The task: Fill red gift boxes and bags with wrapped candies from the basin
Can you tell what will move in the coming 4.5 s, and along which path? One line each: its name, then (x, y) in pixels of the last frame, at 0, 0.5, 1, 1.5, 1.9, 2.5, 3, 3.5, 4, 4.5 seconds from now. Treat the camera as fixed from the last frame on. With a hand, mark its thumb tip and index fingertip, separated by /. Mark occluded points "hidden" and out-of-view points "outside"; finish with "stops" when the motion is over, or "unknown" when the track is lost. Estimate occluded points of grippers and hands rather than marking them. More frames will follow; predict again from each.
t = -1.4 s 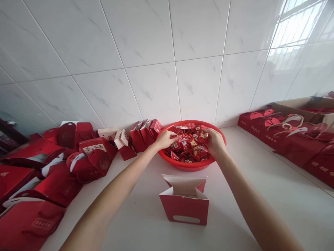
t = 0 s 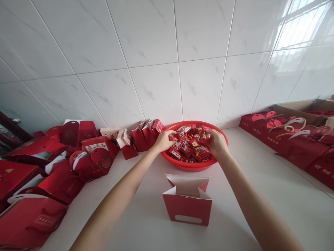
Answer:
handful of red and gold wrapped candies: (207, 135) (206, 135) (205, 137) (205, 137) (204, 137) (203, 137) (209, 136) (215, 135) (216, 136) (209, 136)
red wrapped candy: (173, 137) (168, 134) (168, 132) hidden hidden hidden hidden hidden hidden hidden
left hand: (173, 142)/(177, 134) (170, 135)/(173, 130) (168, 135)/(173, 130) (174, 153)/(178, 153) (178, 142)/(181, 145) (184, 136)/(187, 136) (194, 156)/(198, 146) (188, 139)/(190, 137) (197, 160)/(203, 157) (194, 131)/(190, 139)
right hand: (204, 130)/(209, 135) (203, 130)/(209, 135) (200, 132)/(205, 134) (201, 131)/(207, 136) (201, 131)/(205, 134) (199, 132)/(202, 133) (207, 130)/(209, 132) (215, 129)/(218, 132) (216, 130)/(219, 132) (207, 130)/(210, 131)

